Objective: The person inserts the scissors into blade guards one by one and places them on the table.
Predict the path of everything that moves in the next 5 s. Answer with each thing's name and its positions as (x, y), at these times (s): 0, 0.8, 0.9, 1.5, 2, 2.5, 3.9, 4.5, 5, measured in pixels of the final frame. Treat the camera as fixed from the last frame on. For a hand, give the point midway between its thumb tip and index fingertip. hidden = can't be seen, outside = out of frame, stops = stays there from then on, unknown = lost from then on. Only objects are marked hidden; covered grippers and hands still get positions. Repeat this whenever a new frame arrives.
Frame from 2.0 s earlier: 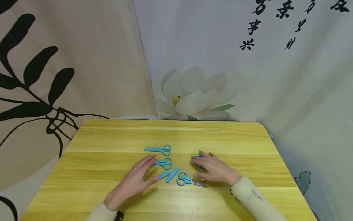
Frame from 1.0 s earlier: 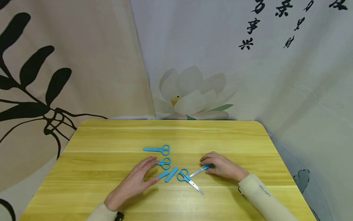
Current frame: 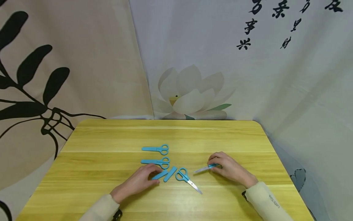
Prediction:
blue-handled scissors: (208, 168) (207, 168) (207, 168) (204, 167) (200, 167) (197, 168) (194, 172) (192, 171) (190, 171)
blue blade guard: (159, 176) (162, 179) (162, 179) (162, 176) (166, 173) (170, 172) (174, 173) stops
left hand: (158, 176) (161, 179) (161, 179) (160, 176) (164, 174) (167, 173) (171, 173) (172, 174) (174, 174)
right hand: (206, 167) (205, 169) (205, 169) (202, 167) (200, 167) (197, 168) (193, 172) (191, 172) (189, 172)

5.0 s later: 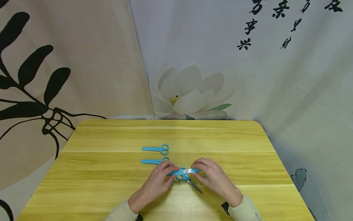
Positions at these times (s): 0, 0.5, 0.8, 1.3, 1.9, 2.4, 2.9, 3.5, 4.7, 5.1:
blue-handled scissors: (191, 171) (189, 171) (189, 170) (188, 170) (187, 169) (186, 169) (185, 171) (180, 174) (156, 177) (156, 177)
blue blade guard: (176, 173) (178, 172) (179, 172) (178, 171) (179, 170) (181, 170) (179, 172) (171, 176) (146, 177) (146, 177)
left hand: (175, 174) (176, 173) (176, 172) (174, 171) (175, 170) (177, 170) (176, 172) (169, 174) (147, 175) (148, 176)
right hand: (189, 172) (188, 172) (187, 171) (185, 171) (184, 170) (183, 171) (181, 172) (179, 170) (191, 166) (191, 166)

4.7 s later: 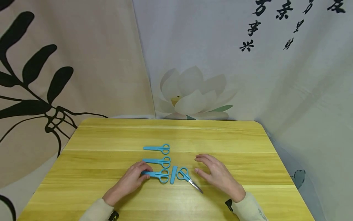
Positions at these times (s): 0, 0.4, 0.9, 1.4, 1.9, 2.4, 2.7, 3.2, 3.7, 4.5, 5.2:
blue-handled scissors: (189, 179) (189, 179) (189, 179) (186, 176) (194, 180) (196, 180) (197, 179) (205, 171) (208, 171) stops
blue blade guard: (174, 175) (174, 175) (174, 175) (174, 175) (174, 175) (174, 175) (174, 175) (174, 174) (179, 175) (186, 176) (186, 178)
left hand: (148, 174) (149, 175) (150, 173) (151, 169) (153, 168) (156, 169) (163, 172) (173, 175) (178, 176) (184, 177) (185, 177)
right hand: (191, 165) (192, 165) (187, 170) (181, 186) (192, 181) (192, 181) (195, 180) (204, 172) (207, 171) stops

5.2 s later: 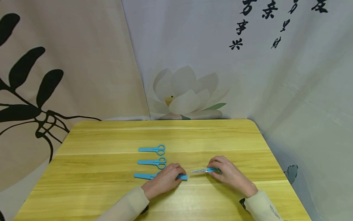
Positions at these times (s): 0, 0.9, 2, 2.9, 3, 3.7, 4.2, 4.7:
blue-handled scissors: (206, 171) (200, 171) (196, 172) (191, 172) (191, 171) (187, 171) stops
blue blade guard: (181, 177) (176, 173) (175, 173) (176, 173) (176, 173) (175, 173) stops
left hand: (181, 177) (177, 174) (175, 174) (176, 174) (176, 174) (175, 173) stops
right hand: (205, 172) (200, 172) (195, 173) (190, 173) (189, 174) (185, 173) stops

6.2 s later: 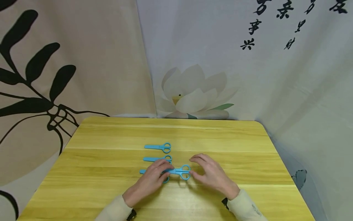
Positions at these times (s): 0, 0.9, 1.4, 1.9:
blue-handled scissors: (178, 172) (160, 185) (155, 190) (154, 190)
blue blade guard: (169, 171) (151, 183) (146, 187) (145, 187)
left hand: (169, 172) (152, 184) (148, 187) (147, 188)
right hand: (187, 167) (193, 164) stops

